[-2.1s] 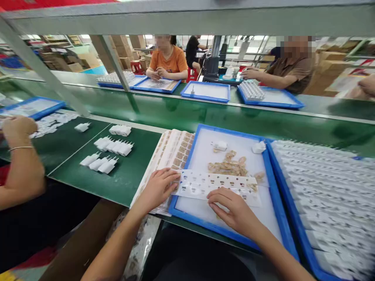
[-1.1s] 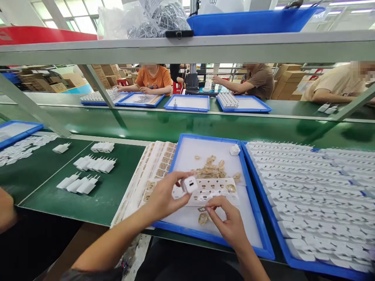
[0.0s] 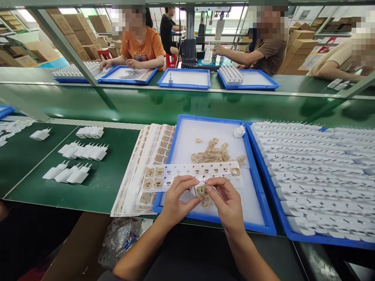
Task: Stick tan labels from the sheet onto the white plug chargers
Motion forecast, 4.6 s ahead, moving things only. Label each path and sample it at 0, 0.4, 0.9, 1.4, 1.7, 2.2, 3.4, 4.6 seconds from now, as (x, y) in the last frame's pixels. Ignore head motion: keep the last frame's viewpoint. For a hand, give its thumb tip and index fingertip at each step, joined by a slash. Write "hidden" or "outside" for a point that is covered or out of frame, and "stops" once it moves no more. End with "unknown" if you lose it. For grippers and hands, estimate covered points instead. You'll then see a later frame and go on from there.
left hand: (202, 196)/(199, 182) (202, 196)/(199, 183) (201, 195)/(199, 183) (201, 195)/(199, 183) (200, 195)/(199, 182) (196, 194)/(193, 185) (196, 194)/(195, 193) (200, 199)/(197, 189)
right hand: (208, 185)/(208, 186) (209, 186)/(209, 185) (208, 186)/(208, 186) (203, 186)/(206, 186) (203, 185)/(205, 186) (194, 191)/(198, 178) (199, 189)/(199, 187) (207, 192)/(202, 189)

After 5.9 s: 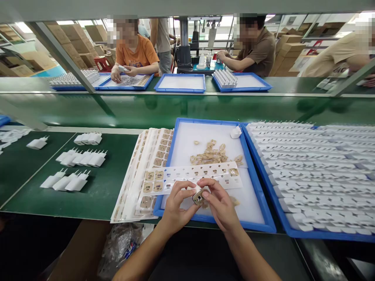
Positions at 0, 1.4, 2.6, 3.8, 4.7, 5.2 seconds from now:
white label backing sheet: (193, 175) (191, 178) (178, 173) (224, 193) (217, 188) (217, 188)
white plug charger: (198, 196) (90, 182) stops
tan label: hidden hidden hidden (187, 190) (214, 204) (216, 203)
left hand: (198, 199)/(197, 193) (93, 186)/(85, 186) (139, 175)/(136, 177) (188, 174)/(188, 172) (228, 149)/(226, 140) (243, 137)/(242, 129)
right hand: (204, 191)/(201, 185) (218, 166)/(216, 158) (215, 162)/(206, 160) (190, 185)/(185, 187) (220, 201)/(219, 203) (222, 203)/(220, 205)

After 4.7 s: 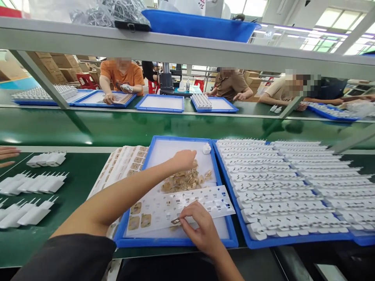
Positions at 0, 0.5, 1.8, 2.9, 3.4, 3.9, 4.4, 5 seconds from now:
white plug charger: (207, 148) (206, 147) (158, 210) (160, 213) (157, 214) (156, 214) (154, 212) (155, 211)
tan label: (176, 222) (178, 220) (162, 251) (159, 214) (159, 215) (158, 216) (155, 213) (158, 212)
left hand: (197, 164)/(196, 155) (209, 152)/(208, 145) (161, 223)/(163, 200) (162, 221)/(162, 204) (161, 222)/(161, 205) (161, 221)/(161, 205) (159, 222)/(152, 210) (157, 217)/(153, 212)
right hand: (183, 217)/(181, 220) (185, 219)/(182, 222) (164, 236)/(169, 235) (165, 205)/(167, 208) (163, 207)/(166, 209) (163, 207)/(164, 209) (159, 214)/(156, 205) (156, 212)/(157, 207)

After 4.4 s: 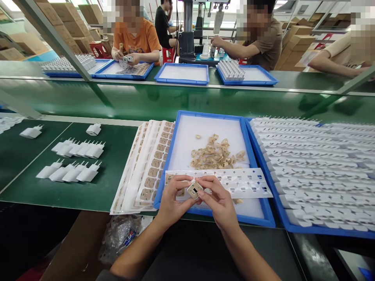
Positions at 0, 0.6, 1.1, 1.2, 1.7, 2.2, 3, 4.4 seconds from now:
white plug charger: (195, 188) (197, 187) (196, 189) (196, 189) (197, 190) (199, 191) (153, 176) (80, 184)
left hand: (197, 197)/(191, 186) (195, 192)/(193, 188) (196, 193)/(194, 188) (195, 193)/(195, 189) (196, 194)/(195, 190) (199, 197)/(196, 187) (157, 183)/(151, 171) (176, 177)/(179, 166)
right hand: (200, 191)/(196, 182) (196, 188)/(195, 183) (198, 186)/(196, 185) (198, 187)/(197, 185) (200, 186)/(198, 186) (202, 188)/(198, 183) (222, 166)/(220, 159) (210, 173)/(205, 173)

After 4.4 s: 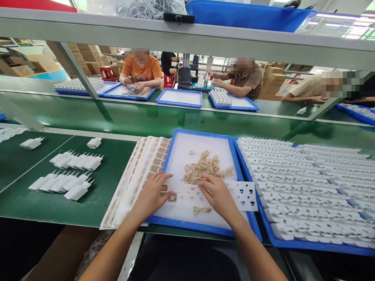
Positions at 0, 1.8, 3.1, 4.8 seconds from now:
white label backing sheet: (205, 195) (247, 219) hidden hidden
left hand: (170, 189)/(173, 178) (173, 177)/(171, 170) unknown
right hand: (202, 186)/(197, 186) (257, 209)/(249, 213) (274, 225)/(285, 230) unknown

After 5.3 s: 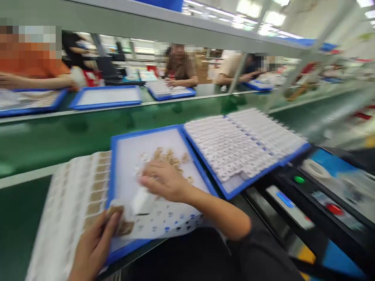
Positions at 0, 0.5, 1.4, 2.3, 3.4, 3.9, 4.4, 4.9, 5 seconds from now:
white label backing sheet: hidden (154, 226) (136, 247) (118, 237) (155, 211) stops
white plug charger: (142, 201) (148, 198) hidden (129, 200) (133, 188) (124, 207) (145, 206) (142, 210) (142, 210)
tan label: hidden (104, 221) (102, 227) (142, 253) (169, 228) (159, 225) (156, 213) (149, 210) (149, 209)
right hand: (133, 185)/(137, 188) (142, 183)/(151, 190) (113, 212)/(106, 215) (148, 244)/(145, 254) (174, 222)/(174, 226) (166, 214)/(166, 216) (160, 203)/(161, 203) (155, 200)/(155, 198) (154, 200)/(154, 198)

